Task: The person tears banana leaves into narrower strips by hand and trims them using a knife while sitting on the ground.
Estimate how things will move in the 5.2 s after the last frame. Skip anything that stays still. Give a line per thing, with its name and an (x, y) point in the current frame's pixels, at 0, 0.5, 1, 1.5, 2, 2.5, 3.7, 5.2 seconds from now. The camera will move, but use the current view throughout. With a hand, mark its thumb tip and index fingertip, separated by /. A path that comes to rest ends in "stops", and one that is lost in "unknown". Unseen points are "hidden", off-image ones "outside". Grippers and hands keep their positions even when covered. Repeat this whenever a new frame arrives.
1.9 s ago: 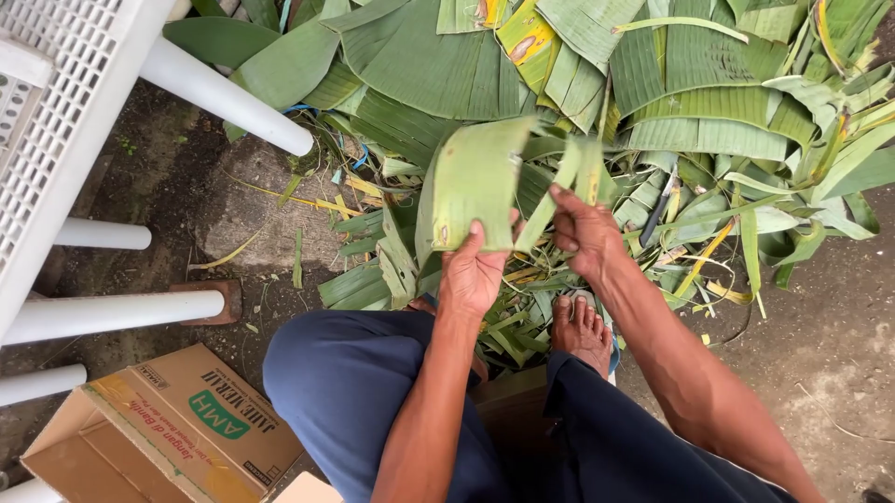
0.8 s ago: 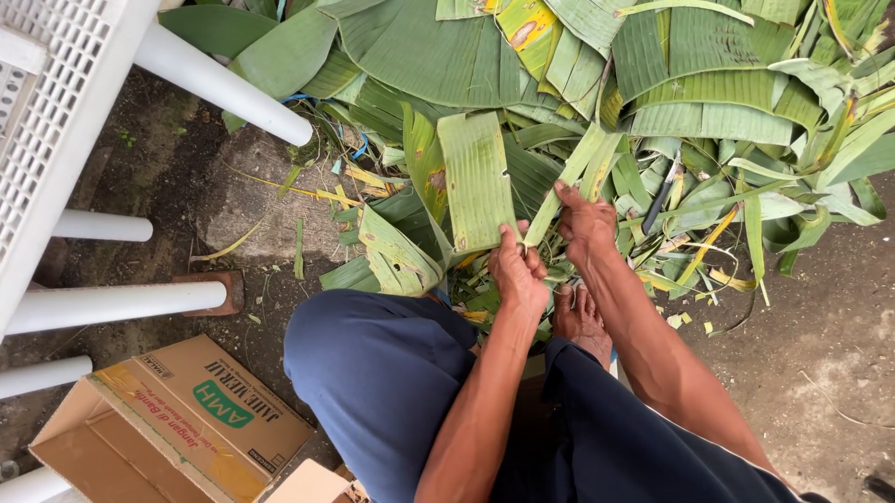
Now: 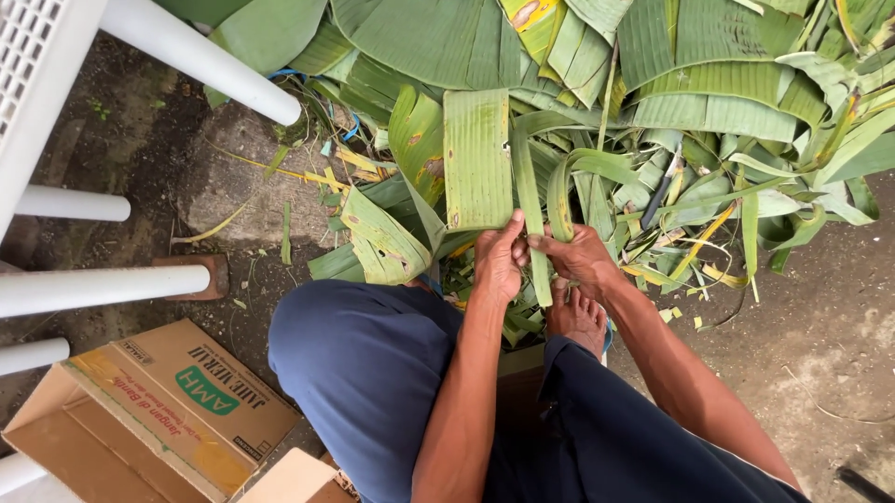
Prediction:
torn banana leaf with brown spots: (468, 170) (476, 169) (479, 169) (476, 176) (477, 173) (483, 174) stops
bunch of banana leaf strips: (551, 189) (557, 197) (558, 197) (578, 180) (600, 161) (579, 167) (556, 152) (548, 156)
left hand: (522, 214)/(524, 227) (530, 223)/(528, 220) (530, 227)/(532, 226) (507, 244)/(510, 251) (486, 226)/(501, 234) (509, 234)/(506, 230) (517, 227)/(510, 222) (506, 219)/(501, 213)
right hand: (539, 247)/(551, 251) (548, 250)/(554, 248) (549, 251)/(558, 257) (701, 277)/(692, 257) (590, 192)/(576, 199) (552, 207)/(548, 205) (527, 209)/(541, 216) (522, 211)/(529, 216)

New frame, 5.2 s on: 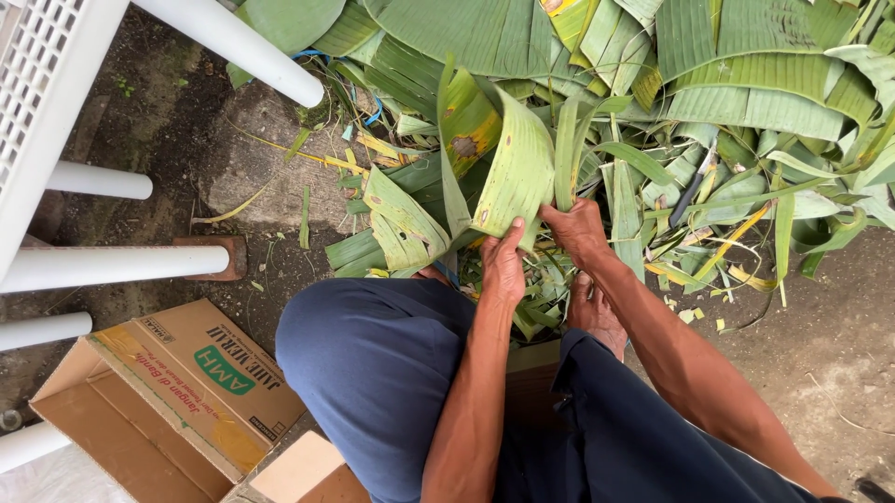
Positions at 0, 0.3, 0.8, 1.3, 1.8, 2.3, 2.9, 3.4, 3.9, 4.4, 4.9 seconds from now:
torn banana leaf with brown spots: (503, 175) (515, 173) (477, 167) (509, 169) (497, 178) (501, 185) (516, 189) (522, 194) (523, 197) (523, 199) (516, 194)
bunch of banana leaf strips: (568, 154) (628, 111) (729, 114) (583, 166) (644, 148) (606, 164) (593, 152) (575, 169) (571, 174) stops
left hand: (522, 218)/(517, 211) (515, 228)/(513, 221) (497, 218)/(500, 213) (508, 224)/(521, 238) (515, 241)/(536, 241) (522, 253)/(517, 253) (528, 251)/(526, 247) (512, 244)/(509, 237) (525, 252)/(516, 240) (522, 251)/(514, 242) (514, 252)/(509, 244)
right hand: (538, 210)/(545, 215) (613, 142)/(606, 141) (662, 153)/(663, 145) (548, 209)/(561, 216) (614, 168)/(619, 187) (572, 211)/(574, 222) (561, 201)/(559, 207) (550, 226)/(561, 228) (550, 231)/(558, 229) (548, 231)/(554, 230) (544, 234)/(547, 237)

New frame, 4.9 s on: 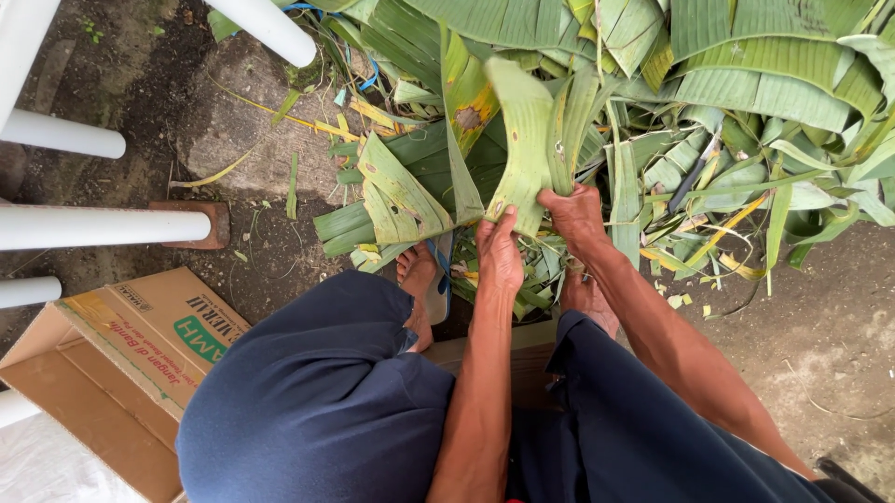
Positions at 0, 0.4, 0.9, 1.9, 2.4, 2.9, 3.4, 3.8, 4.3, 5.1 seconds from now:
torn banana leaf with brown spots: (517, 154) (531, 161) (473, 152) (513, 158) (500, 155) (494, 154) (503, 159) (506, 157) (507, 161) (514, 164)
bunch of banana leaf strips: (571, 133) (594, 118) (596, 123) (601, 134) (600, 132) (655, 129) (591, 137) (581, 138) (580, 135) (569, 135)
left hand: (511, 215)/(506, 208) (511, 216)/(505, 206) (480, 209)/(475, 201) (505, 202)/(513, 205) (496, 200)/(512, 215) (499, 206)/(506, 214) (515, 207)/(512, 213) (516, 211)/(513, 217) (517, 209)/(511, 212) (520, 204)/(518, 207)
right hand: (544, 195)/(548, 199) (562, 163)/(570, 167) outside (546, 191)/(557, 201) (547, 178)/(560, 184) (612, 155)/(611, 162) (559, 191)/(563, 199) (550, 191)/(544, 196) (545, 186)/(541, 195) (532, 190)/(544, 198)

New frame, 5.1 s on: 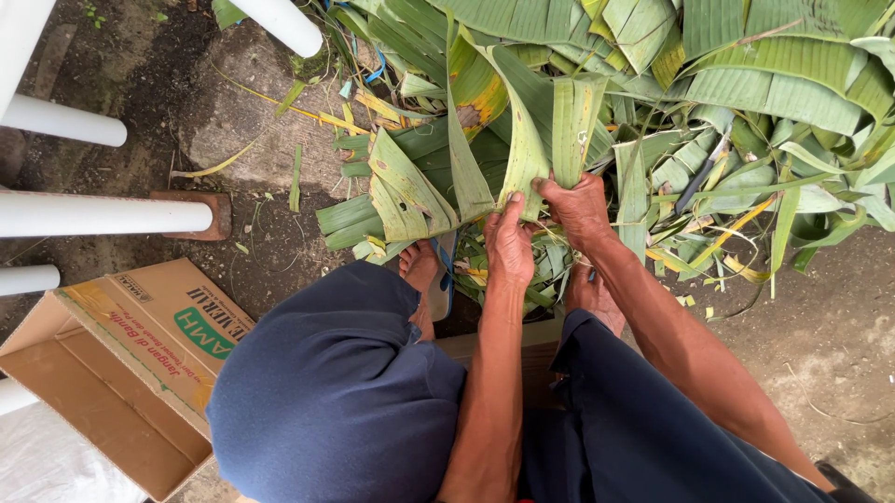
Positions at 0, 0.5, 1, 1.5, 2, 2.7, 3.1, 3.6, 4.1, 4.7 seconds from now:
torn banana leaf with brown spots: (517, 154) (516, 153) (517, 157) (529, 152) (487, 154) (507, 156) (524, 154) (485, 169) (468, 172) (475, 174)
bunch of banana leaf strips: (573, 126) (571, 127) (569, 129) (601, 104) (597, 117) (592, 135) (580, 128) (587, 115) (613, 109) (586, 121)
left hand: (523, 194)/(521, 197) (519, 192)/(521, 193) (516, 192)/(517, 193) (519, 200)/(521, 197) (498, 203)/(501, 204) (499, 201)/(505, 203) (513, 204)/(519, 210) (511, 195)/(532, 197) (518, 198)/(531, 201) (552, 205)/(544, 203)
right hand: (535, 180)/(547, 188) (533, 181)/(544, 189) (528, 185)/(537, 190) (561, 138)/(565, 147) unknown

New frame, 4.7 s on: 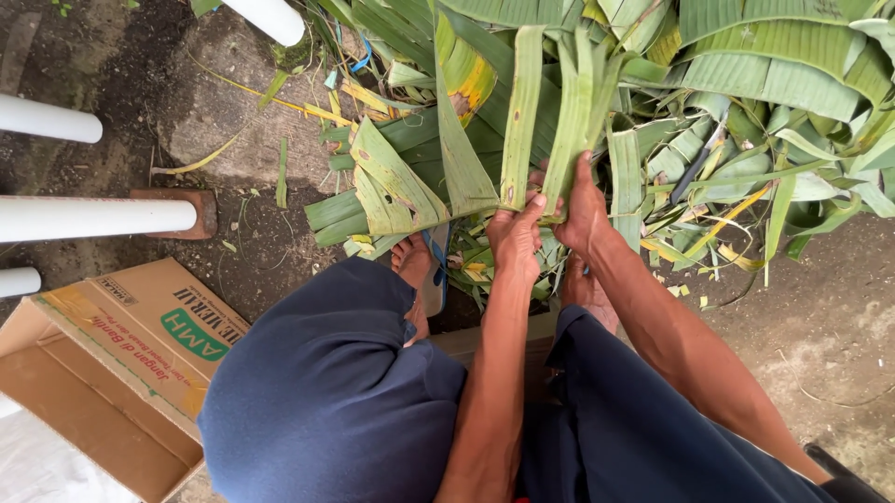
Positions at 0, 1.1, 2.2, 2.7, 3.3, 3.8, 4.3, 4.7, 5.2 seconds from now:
torn banana leaf with brown spots: (466, 165) (471, 155) (466, 147) (462, 144) (463, 144) (461, 145) (467, 140) (473, 140) (469, 147)
bunch of banana leaf strips: (579, 109) (576, 114) (573, 111) (562, 114) (560, 113) (551, 116) (592, 77) (591, 71) (597, 68)
left hand: (544, 196)/(536, 195) (495, 190)/(514, 201) (502, 179)/(500, 171) (522, 182)/(521, 178) (522, 181)/(521, 177) (519, 186)/(520, 182) (519, 193)/(522, 195) (528, 184)/(538, 169) (525, 197)/(537, 191)
right hand: (589, 152)/(543, 163) (542, 173)/(552, 176) (540, 171)/(553, 175) (533, 176)/(548, 181) (533, 177)/(546, 185) (530, 180)/(541, 190) (552, 125)/(558, 123) (552, 129)/(562, 123) (567, 113)/(575, 110)

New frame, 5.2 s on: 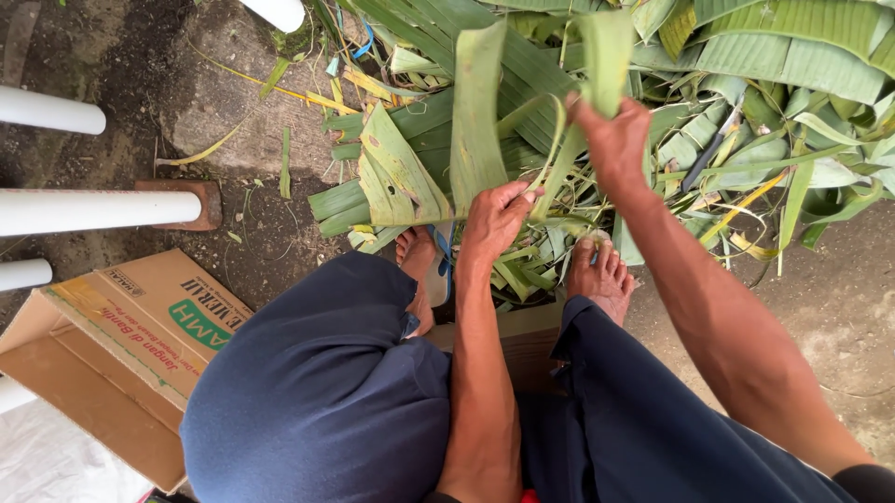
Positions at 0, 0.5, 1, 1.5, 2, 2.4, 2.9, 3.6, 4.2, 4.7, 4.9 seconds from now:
torn banana leaf with brown spots: (473, 142) (467, 126) (423, 143) (475, 136) (484, 137) (460, 138) (464, 139) (446, 149) (456, 158) (459, 156) (467, 153)
bunch of banana leaf strips: (606, 59) (741, 30) (791, 17) (585, 105) (601, 116) (603, 113) (603, 112) (631, 91) (557, 136) (556, 142) (559, 143)
left hand: (530, 195)/(543, 188) (492, 185)/(503, 182) (459, 190)/(463, 186) (539, 176)/(529, 158) (524, 178)/(530, 191) (486, 189)/(515, 190) (493, 183)/(517, 201) (497, 173)/(519, 184) (547, 195)/(543, 196) (547, 194)/(546, 201) (556, 198)/(554, 207)
right hand: (574, 106)/(583, 102) (766, 28)/(758, 32) outside/(878, 14) (544, 180)/(553, 177) (557, 184)/(574, 187) (555, 167)/(567, 170) (560, 156)/(572, 170) (596, 142)/(612, 147) (542, 228)/(554, 227) (546, 227)/(558, 236) (547, 222)/(555, 234)

